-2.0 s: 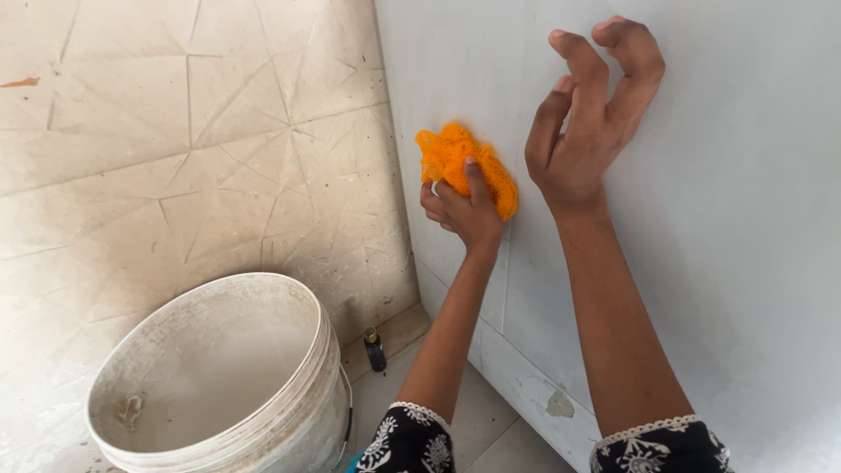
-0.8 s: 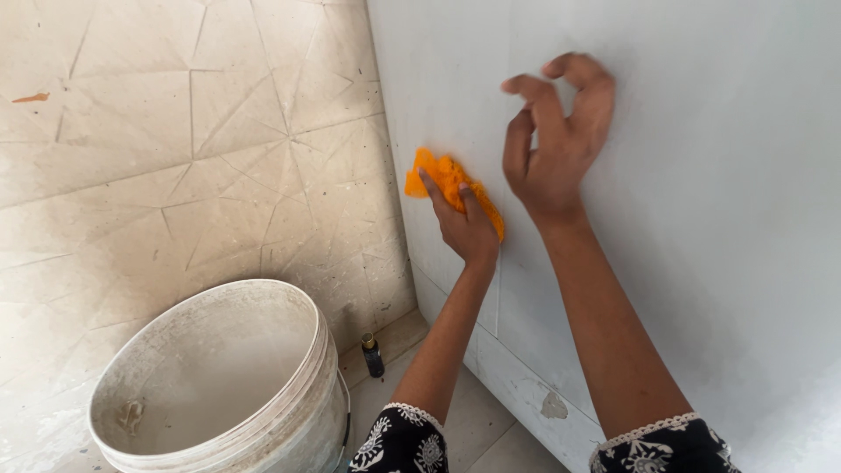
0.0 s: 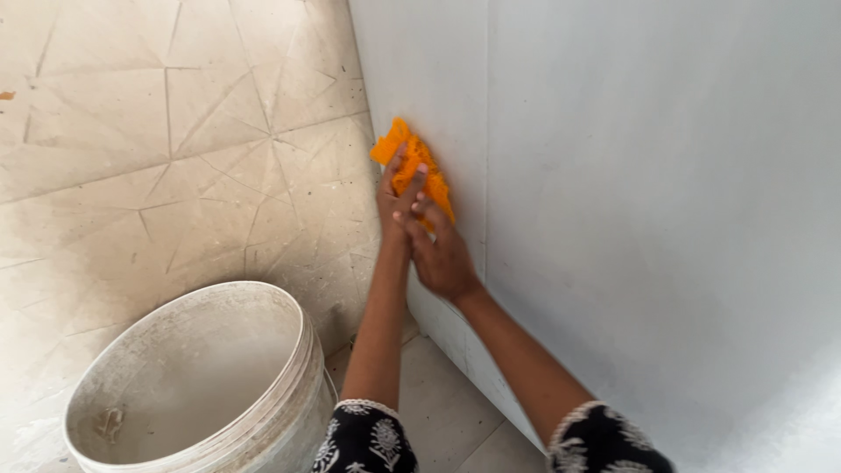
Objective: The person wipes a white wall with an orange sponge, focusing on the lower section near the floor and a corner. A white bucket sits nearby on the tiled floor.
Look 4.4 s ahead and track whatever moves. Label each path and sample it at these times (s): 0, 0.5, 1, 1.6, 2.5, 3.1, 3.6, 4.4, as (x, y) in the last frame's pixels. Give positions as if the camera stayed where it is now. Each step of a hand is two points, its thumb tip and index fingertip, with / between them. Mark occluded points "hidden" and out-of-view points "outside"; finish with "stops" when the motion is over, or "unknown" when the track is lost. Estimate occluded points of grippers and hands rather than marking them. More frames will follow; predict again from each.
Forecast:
orange mesh sponge: (414, 168) (462, 122) (443, 159) (533, 143) (603, 161) (464, 150) (627, 174) (453, 142)
left hand: (422, 169)/(406, 152) (488, 139)/(457, 95) (474, 166)/(436, 138) (549, 190)/(558, 147) (618, 220)/(632, 178) (501, 178)/(475, 135) (630, 232)/(655, 191) (483, 165)/(457, 125)
right hand: (412, 238)/(399, 214) (420, 284)/(401, 260) (431, 293)/(418, 271) (433, 291)/(426, 284) (433, 293)/(429, 292) stops

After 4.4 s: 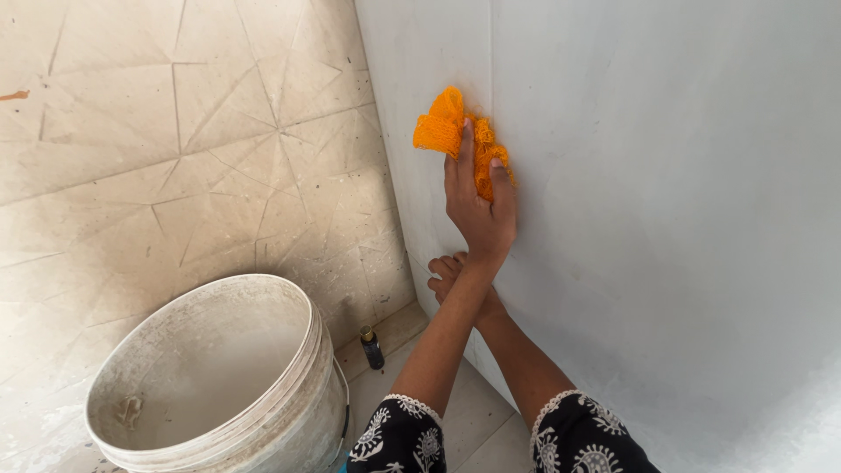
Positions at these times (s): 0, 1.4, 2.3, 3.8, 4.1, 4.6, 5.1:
orange mesh sponge: (463, 138) (492, 142) (415, 250) (447, 313) (456, 307) (479, 328) (491, 348)
left hand: (492, 162)/(467, 121) (531, 180)/(502, 135) (392, 233)/(389, 232) (406, 325)/(398, 325) (416, 343)/(409, 335) (413, 332)/(410, 326) (408, 334)/(402, 329)
right hand: (442, 290)/(440, 289) (441, 287)/(437, 286) (449, 252)/(454, 255) (459, 325)/(460, 309) (456, 337)/(429, 325) (489, 355)/(479, 347) (498, 375)/(497, 373)

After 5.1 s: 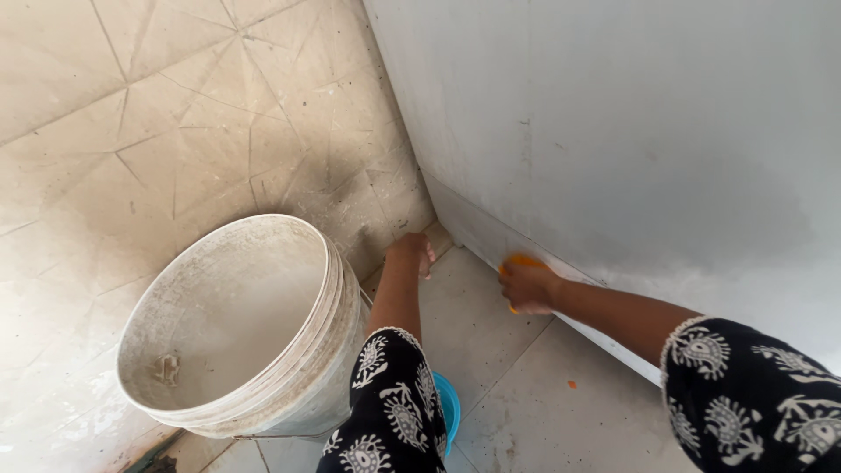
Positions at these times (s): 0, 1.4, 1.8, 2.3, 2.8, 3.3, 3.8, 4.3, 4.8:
orange mesh sponge: (523, 272) (491, 223) (534, 285) (487, 218) (549, 300) (491, 225) (538, 294) (506, 248) (510, 263)
right hand: (534, 299)/(532, 297) (506, 253)/(500, 247) (548, 321)/(544, 312) (495, 250)/(492, 244) (567, 341)/(562, 330) (504, 257)/(499, 251) (557, 319)/(550, 313) (514, 279)/(509, 270) (518, 297)/(516, 289)

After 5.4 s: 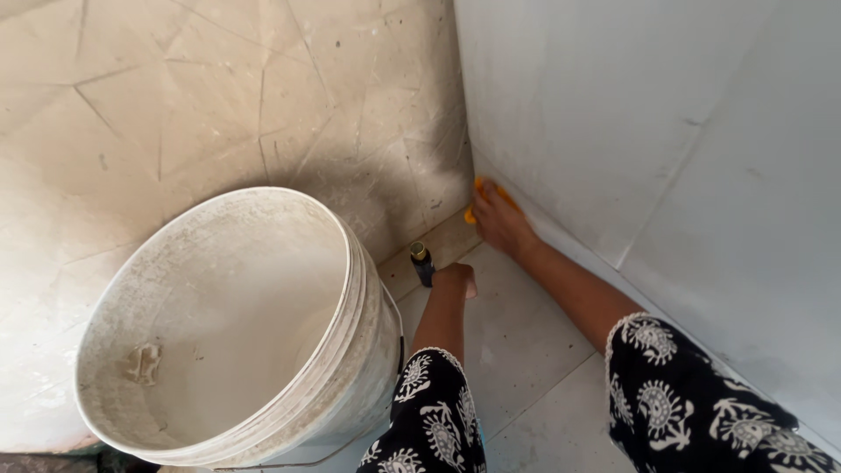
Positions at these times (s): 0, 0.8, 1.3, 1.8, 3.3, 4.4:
orange mesh sponge: (488, 198) (499, 201) (542, 235) (571, 277) (621, 338) (592, 308)
left hand: (462, 294)/(461, 290) (462, 274)/(460, 265) (469, 259)/(466, 249) (500, 258)/(496, 240) (490, 248)/(484, 232) (486, 252)/(482, 238)
right hand: (487, 230)/(486, 214) (508, 235)/(504, 225) (556, 271)/(552, 262) (592, 314)/(581, 308) (646, 374)/(634, 367) (611, 346)/(605, 335)

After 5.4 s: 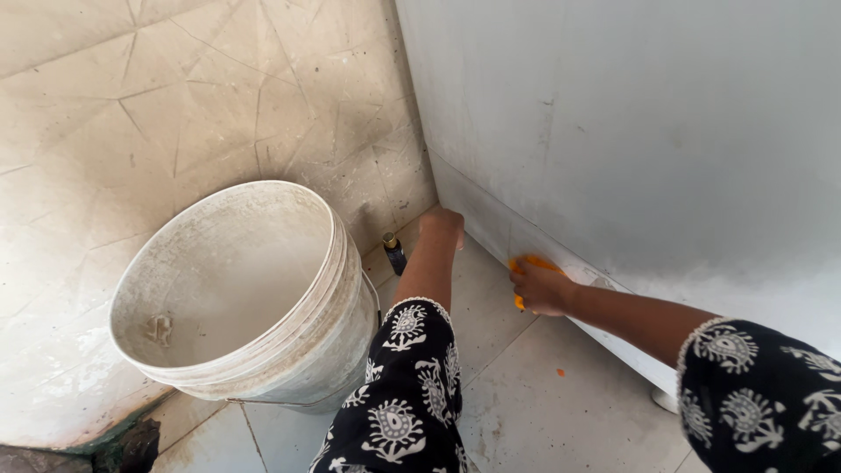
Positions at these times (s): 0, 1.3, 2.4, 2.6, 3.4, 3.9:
orange mesh sponge: (530, 273) (493, 216) (497, 228) (512, 250) (605, 344) (500, 207)
left hand: (455, 247)/(451, 234) (443, 247)/(441, 236) (442, 249)/(440, 240) (442, 248)/(440, 238) (435, 236)/(435, 224) (434, 240)/(432, 223)
right hand: (547, 301)/(539, 296) (505, 248)/(500, 242) (507, 258)/(502, 248) (518, 282)/(515, 271) (603, 356)/(595, 350) (509, 237)/(508, 231)

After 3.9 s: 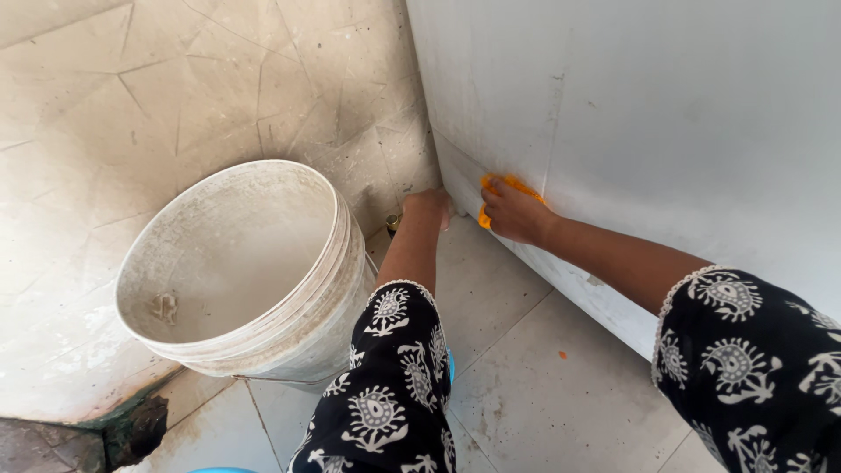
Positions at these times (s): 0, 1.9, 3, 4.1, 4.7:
orange mesh sponge: (506, 194) hidden outside outside outside
left hand: (439, 228)/(437, 211) (487, 168)/(477, 174) (446, 246)/(435, 240) (453, 252)/(442, 252) (443, 68)/(435, 36)

